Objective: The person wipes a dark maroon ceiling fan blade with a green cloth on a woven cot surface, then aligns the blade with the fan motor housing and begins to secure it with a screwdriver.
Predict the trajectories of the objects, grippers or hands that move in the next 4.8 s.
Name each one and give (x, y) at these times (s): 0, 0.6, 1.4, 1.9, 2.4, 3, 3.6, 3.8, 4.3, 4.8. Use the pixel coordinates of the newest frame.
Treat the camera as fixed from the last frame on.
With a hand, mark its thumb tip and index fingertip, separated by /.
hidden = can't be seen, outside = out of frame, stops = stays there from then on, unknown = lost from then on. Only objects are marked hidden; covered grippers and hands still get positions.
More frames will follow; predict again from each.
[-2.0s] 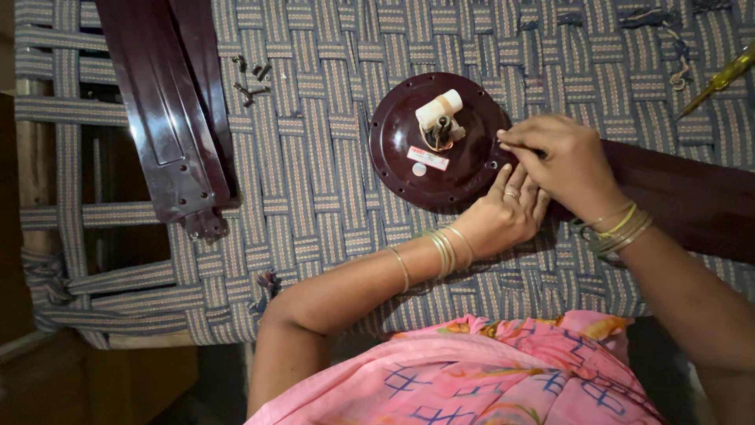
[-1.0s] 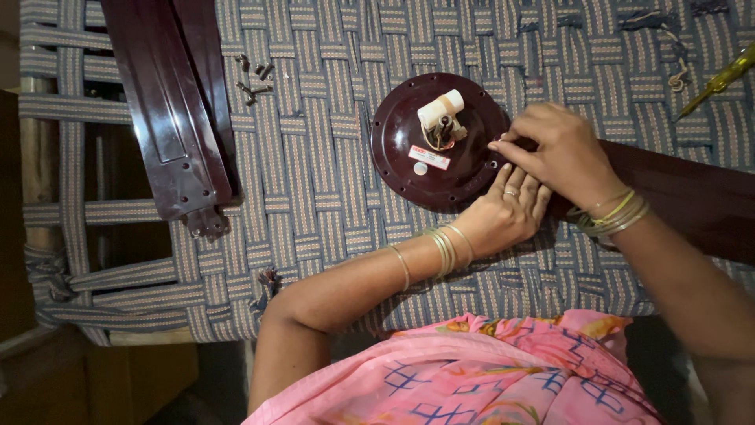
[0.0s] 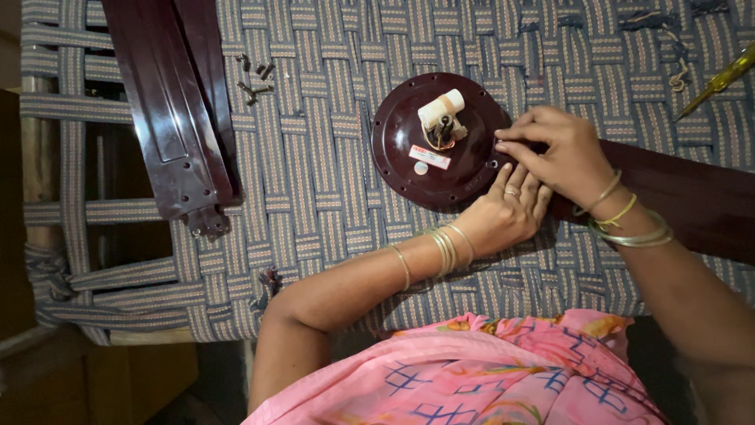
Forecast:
right hand: (502, 149)/(501, 133) (493, 147)/(514, 140) (507, 152)/(507, 136) (503, 150)/(507, 136) (495, 148)/(514, 140) (496, 157)/(512, 133) (498, 147)/(508, 135) (499, 152)/(502, 132) (507, 150)/(506, 139) (640, 84)/(644, 86)

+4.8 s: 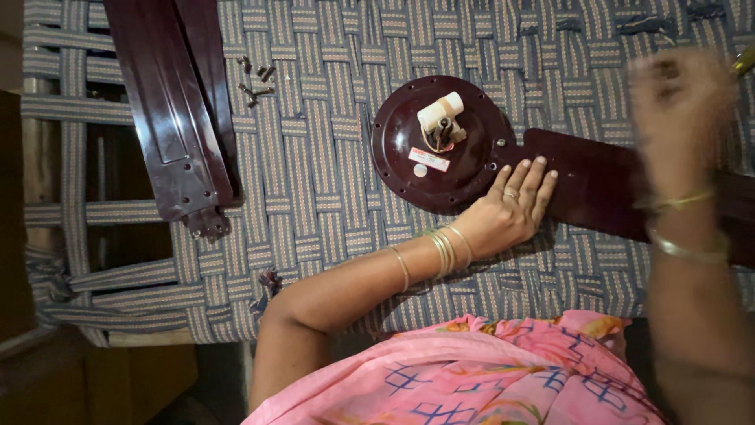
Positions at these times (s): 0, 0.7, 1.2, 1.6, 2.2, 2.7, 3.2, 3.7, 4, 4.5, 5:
yellow-handled screwdriver: (741, 65) (690, 53) (551, 103) (549, 106) (541, 111) (528, 123) (527, 115) (526, 108) (524, 109) stops
right hand: (639, 79)/(643, 81) (699, 63)/(710, 46) (548, 117)/(560, 97) (542, 120)/(565, 87) (530, 123)/(558, 81) (511, 136)/(537, 98) (534, 114)/(539, 83) (542, 98)/(547, 91) (534, 94)/(545, 85) (534, 108)/(551, 100) (536, 112)/(550, 105)

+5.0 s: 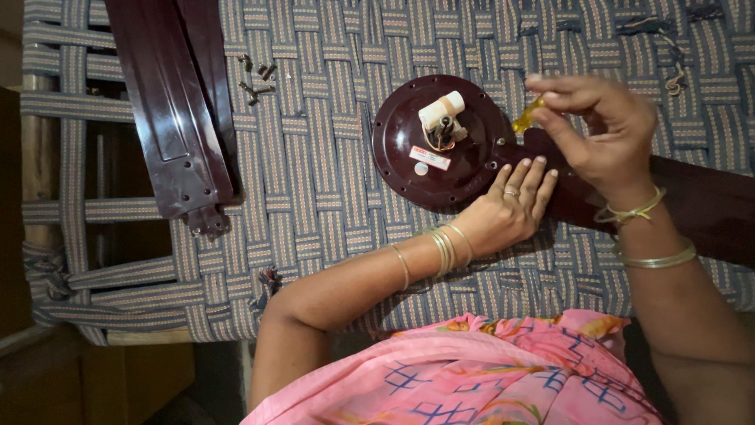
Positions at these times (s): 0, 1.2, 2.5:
yellow-handled screwdriver: (527, 117) (528, 122) (542, 129)

